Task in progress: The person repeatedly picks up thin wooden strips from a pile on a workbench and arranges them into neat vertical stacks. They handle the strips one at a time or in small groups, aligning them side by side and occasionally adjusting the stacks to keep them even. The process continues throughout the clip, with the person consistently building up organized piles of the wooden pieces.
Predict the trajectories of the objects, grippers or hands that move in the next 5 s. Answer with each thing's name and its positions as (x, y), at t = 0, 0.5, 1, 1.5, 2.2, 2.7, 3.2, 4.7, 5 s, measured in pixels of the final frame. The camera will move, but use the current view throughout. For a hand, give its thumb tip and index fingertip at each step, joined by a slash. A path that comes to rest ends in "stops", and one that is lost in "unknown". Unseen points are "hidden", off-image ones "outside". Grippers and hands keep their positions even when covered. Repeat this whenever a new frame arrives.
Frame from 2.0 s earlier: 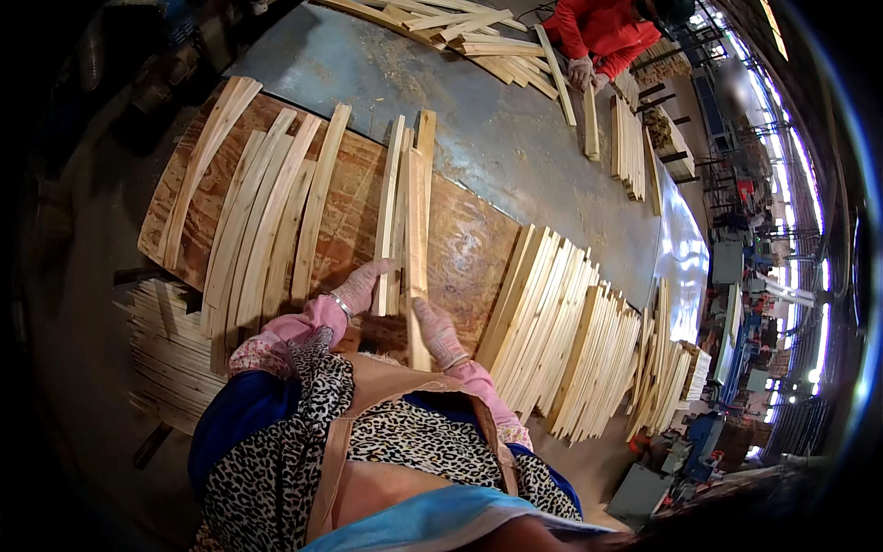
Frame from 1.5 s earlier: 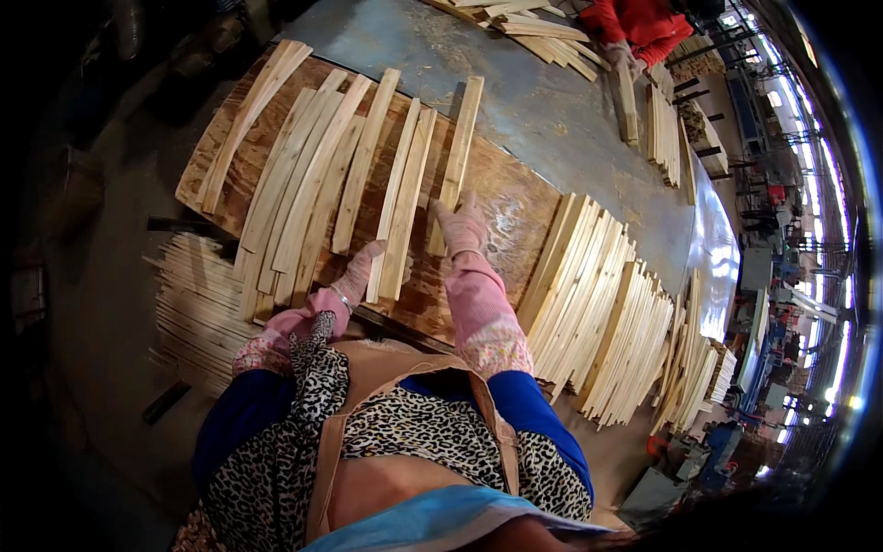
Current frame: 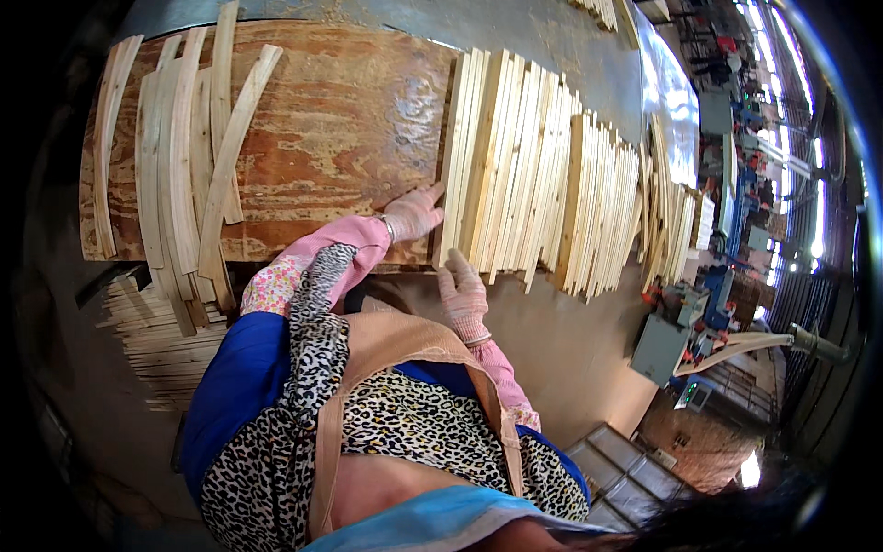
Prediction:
bundle of wide pale wooden strips: (179, 159) (179, 159) (189, 152) (196, 157) (240, 186) (285, 243) (198, 511) hidden hidden
left hand: (441, 210)/(439, 181) (307, 187)/(288, 150) (179, 199)/(160, 187) (172, 201)/(143, 186) (241, 243)/(215, 227) (315, 282)/(287, 258) (267, 510)/(244, 535) (448, 390)/(442, 377) (537, 348)/(543, 332)
right hand: (442, 270)/(453, 253) (363, 264)/(363, 238) (227, 180)/(244, 130) (212, 147)/(231, 122) (271, 202)/(284, 180) (318, 292)/(310, 272) (261, 504)/(227, 484) (522, 343)/(523, 329) (533, 346)/(533, 331)

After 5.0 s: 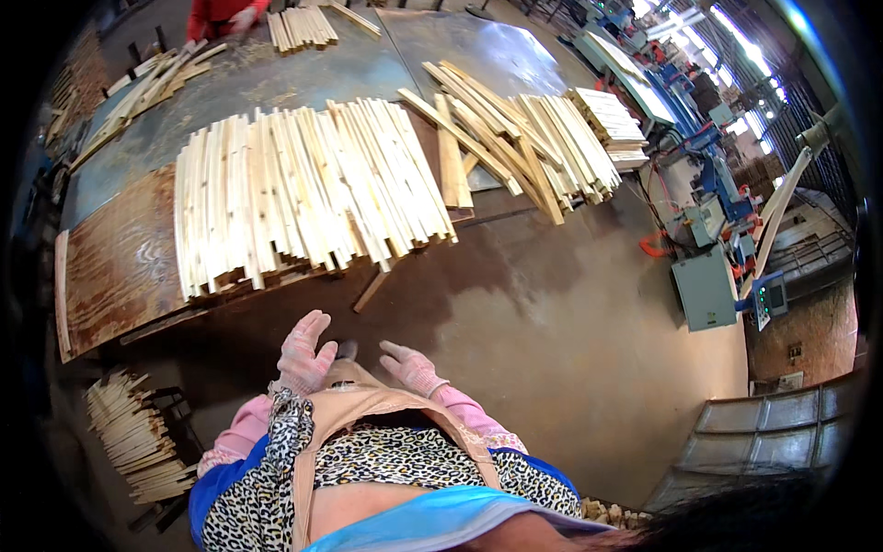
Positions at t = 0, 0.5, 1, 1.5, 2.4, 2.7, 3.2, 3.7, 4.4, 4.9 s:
left hand: (328, 348)/(324, 322) (432, 227)/(430, 204) (452, 158)/(426, 157) (470, 140)/(440, 137) (460, 126)/(450, 127) (455, 131)/(427, 138) (478, 134)/(456, 150) (501, 136)/(472, 129) (491, 149)/(457, 148) (472, 159)/(441, 145)
right hand: (383, 360)/(383, 343) (482, 252)/(488, 239) (551, 242)/(559, 230) (531, 151)/(536, 133) (511, 136)/(513, 134) (495, 137)/(502, 136) (500, 143)/(500, 148) (511, 160)/(509, 155) (493, 151)/(491, 154) (500, 175)/(503, 168)

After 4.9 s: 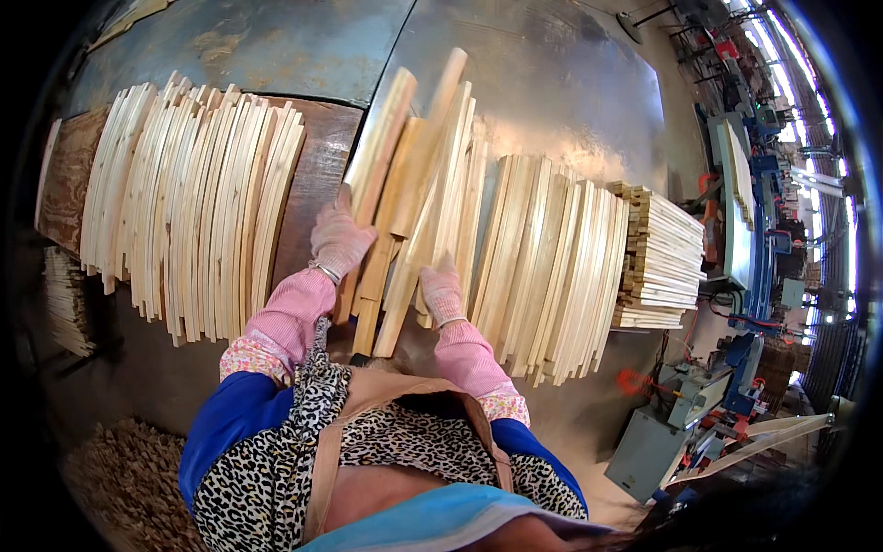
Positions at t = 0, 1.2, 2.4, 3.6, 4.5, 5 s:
bunch of tan wooden strips: (407, 207) (372, 196) (353, 200) (340, 210) (367, 221) (418, 240)
small bunch of wooden strips: hidden (457, 218) (439, 227) (439, 213) stops
left hand: (375, 235)/(345, 192) (348, 248)/(324, 199) (424, 251)/(420, 244) (443, 297)/(448, 289) (326, 237)/(306, 212) (386, 250)/(363, 225)
right hand: (419, 268)/(445, 252) (377, 225)/(409, 215) (437, 236)/(449, 232) (398, 174)/(425, 168) (355, 316)/(378, 293) (412, 355)/(425, 337)

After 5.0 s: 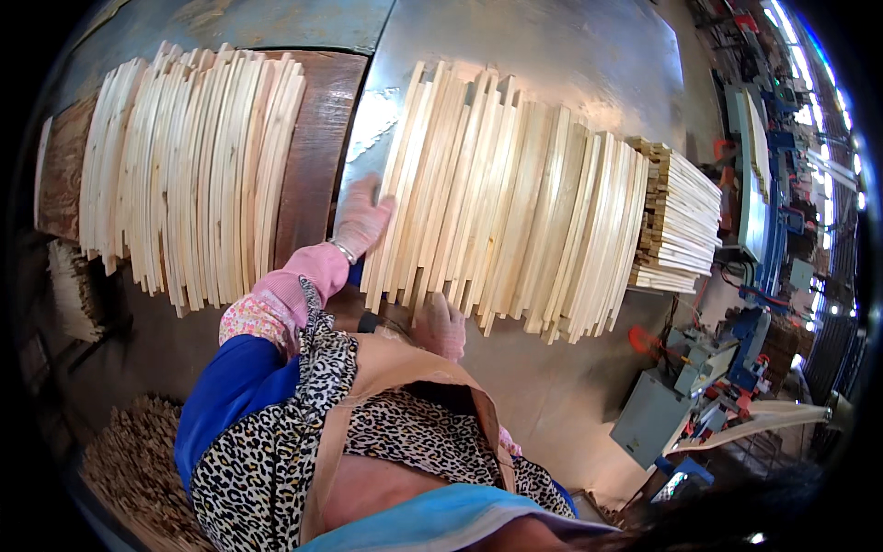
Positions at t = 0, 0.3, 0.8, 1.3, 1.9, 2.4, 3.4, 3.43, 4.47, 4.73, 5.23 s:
bunch of tan wooden strips: (428, 190) (427, 190) (465, 183) stops
wide row of aligned wooden strips: (188, 172) (188, 172) (188, 172) (174, 164) (187, 152) (180, 147) outside outside outside outside outside
left hand: (394, 201)/(370, 176) (393, 209)/(376, 182) (126, 229)/(106, 228) (93, 202)/(93, 204) (105, 204)/(113, 202) (106, 224)/(111, 221) (140, 124)/(144, 126) (142, 115)/(145, 117) (154, 63)/(146, 60) (174, 37)/(165, 30) outside
right hand: (422, 310)/(436, 292) (405, 253)/(419, 222) (301, 255)/(322, 223) (314, 253)/(316, 252) (290, 240)/(312, 241) (298, 144)/(326, 148) outside outside (271, 23)/(277, 11) outside outside

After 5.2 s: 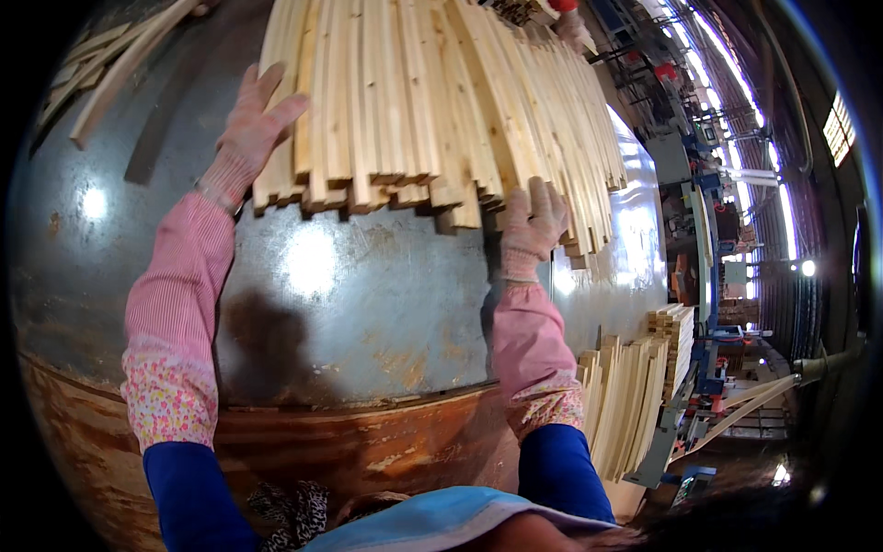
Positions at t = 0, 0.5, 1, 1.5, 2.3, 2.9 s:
wide row of aligned wooden strips: (435, 110) (441, 71) (620, 197) (620, 197) (620, 197) hidden
left hand: (301, 95)/(275, 67) (370, 50)/(347, 26) (335, 230)/(309, 193) outside outside outside
right hand: (513, 193)/(534, 183) (530, 188)/(557, 172) (371, 448)/(377, 416) (371, 419)/(372, 388) (239, 537)/(235, 513) unknown

